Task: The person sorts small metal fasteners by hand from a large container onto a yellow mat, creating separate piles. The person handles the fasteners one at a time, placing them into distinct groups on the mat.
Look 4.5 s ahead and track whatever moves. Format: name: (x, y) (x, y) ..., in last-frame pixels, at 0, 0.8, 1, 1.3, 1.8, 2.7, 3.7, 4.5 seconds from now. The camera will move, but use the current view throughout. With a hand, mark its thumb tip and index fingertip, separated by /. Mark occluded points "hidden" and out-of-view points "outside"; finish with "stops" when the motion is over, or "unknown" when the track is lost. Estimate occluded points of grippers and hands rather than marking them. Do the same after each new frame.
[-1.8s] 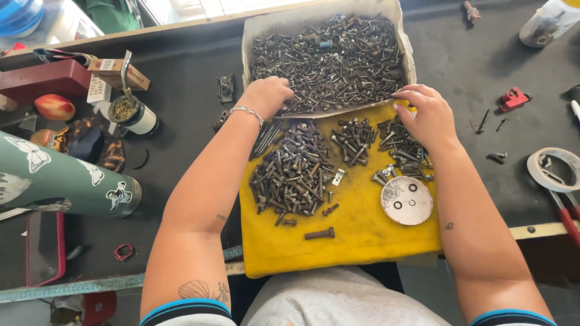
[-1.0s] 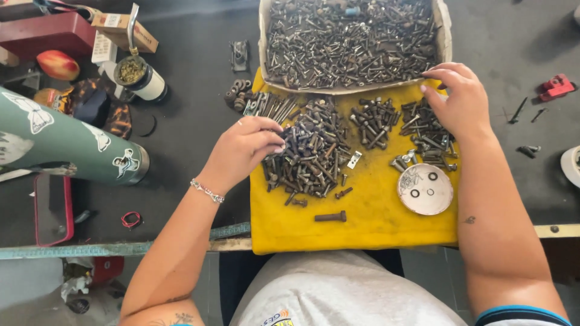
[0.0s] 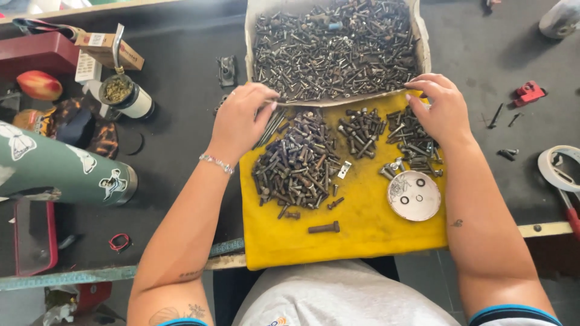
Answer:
steel bolt with shiny head: hidden hidden hidden hidden hidden hidden (296, 90) (315, 87)
left hand: (273, 106)/(277, 98) (296, 89)/(300, 82) (298, 93)/(302, 85) (293, 84)/(301, 89) (291, 82)/(298, 88) (294, 83)/(300, 92) (296, 97)/(296, 91) (318, 92)/(317, 82)

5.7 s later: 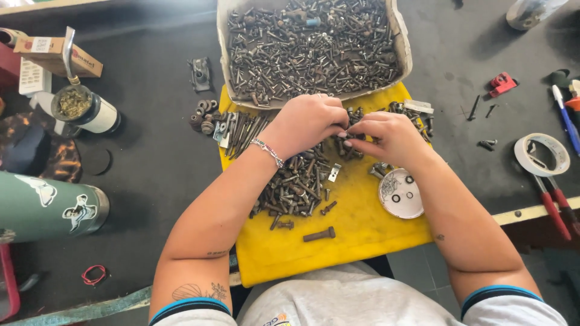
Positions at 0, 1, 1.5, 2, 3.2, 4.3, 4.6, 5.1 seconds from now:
steel bolt with shiny head: (345, 132) (411, 111) (410, 108) (409, 109) (408, 107) (396, 107) hidden hidden
left hand: (344, 134)/(340, 126) (254, 72)/(259, 64) (236, 63)/(245, 52) (237, 70)/(247, 54) (239, 72)/(254, 67) (241, 71)/(255, 68) stops
right hand: (348, 142)/(350, 132) (410, 119)/(409, 111) (412, 114)/(410, 109) (412, 114)/(409, 110) (408, 112)/(406, 107) (394, 114)/(391, 104) (379, 105)/(377, 96) (314, 53)/(311, 46)

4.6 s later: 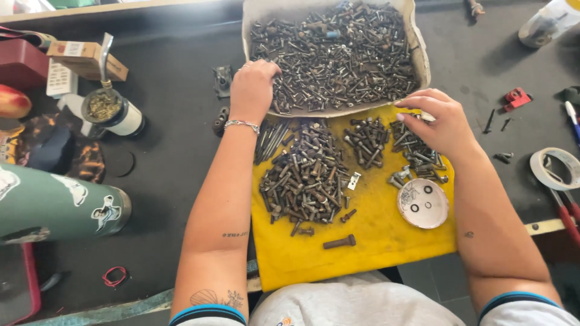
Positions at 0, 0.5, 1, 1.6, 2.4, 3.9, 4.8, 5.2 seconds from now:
short dark bolt: hidden (335, 59) (337, 60) (330, 166) hidden hidden hidden hidden
right hand: (400, 115)/(398, 106) (334, 64)/(330, 56) (338, 64)/(335, 63) (334, 170)/(331, 166) (356, 145)/(357, 136) (390, 120)/(385, 108) (383, 104)/(383, 96) (374, 89)/(372, 81)

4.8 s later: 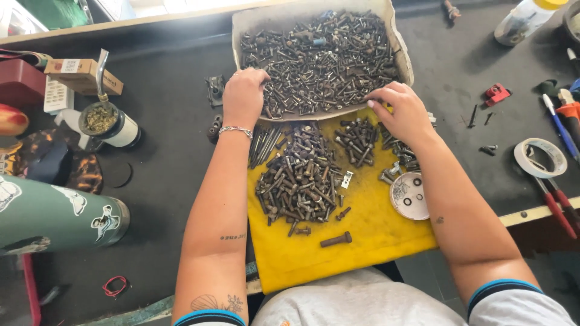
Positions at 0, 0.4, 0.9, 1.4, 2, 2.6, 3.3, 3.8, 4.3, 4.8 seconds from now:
long thin dark bolt: hidden (361, 86) (360, 85) (371, 133) (418, 132) (402, 150) (391, 154) (381, 159) (411, 137) (410, 138)
right hand: (369, 104)/(369, 96) (360, 91)/(359, 83) (362, 89)/(360, 84) (369, 131)/(371, 127) (421, 132)/(416, 133) (408, 146)/(406, 148) (395, 150)/(392, 150) (388, 153)/(384, 151) (417, 137)/(415, 136) (416, 136)/(414, 137)

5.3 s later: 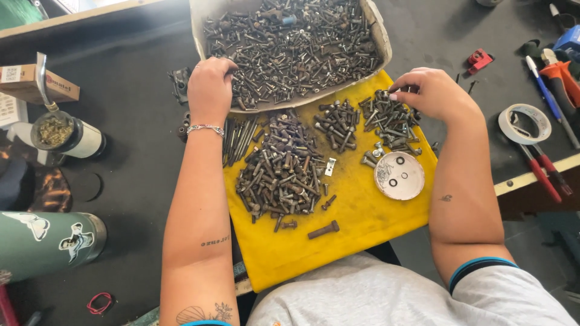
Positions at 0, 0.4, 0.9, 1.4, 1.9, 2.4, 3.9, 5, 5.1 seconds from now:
right hand: (393, 95)/(392, 94) (389, 86)/(386, 83) (398, 65)/(391, 62) (381, 49)/(386, 38) (382, 60)/(385, 45) (354, 74)/(357, 75) (374, 86)/(374, 74) (376, 100)/(362, 78) (378, 100)/(363, 79)

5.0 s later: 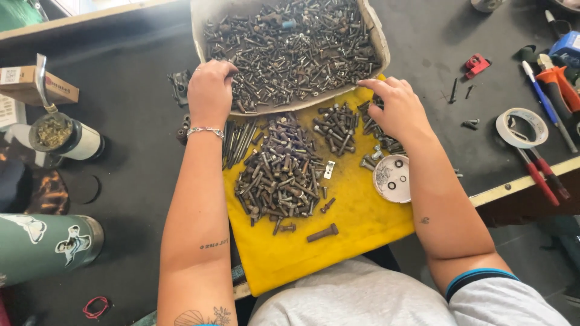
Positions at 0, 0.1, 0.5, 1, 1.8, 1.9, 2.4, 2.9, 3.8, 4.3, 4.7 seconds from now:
left hand: (225, 78)/(235, 71) (225, 78)/(235, 71) (229, 78)/(235, 73) (229, 78)/(236, 74) (224, 76)/(235, 70) (227, 78)/(234, 74) (225, 77)/(232, 72) (226, 77)/(232, 71) (224, 77)/(230, 72) (250, 41)/(248, 32) (252, 37)/(255, 34)
right hand: (374, 104)/(361, 83) (377, 105)/(361, 84) (373, 111)/(362, 85) (370, 105)/(366, 84) (344, 62)/(333, 55) (340, 64)/(336, 61) (343, 62)/(335, 62) (344, 60)/(333, 49) (318, 122)/(313, 98) (320, 120)/(314, 98) (323, 122)/(316, 99)

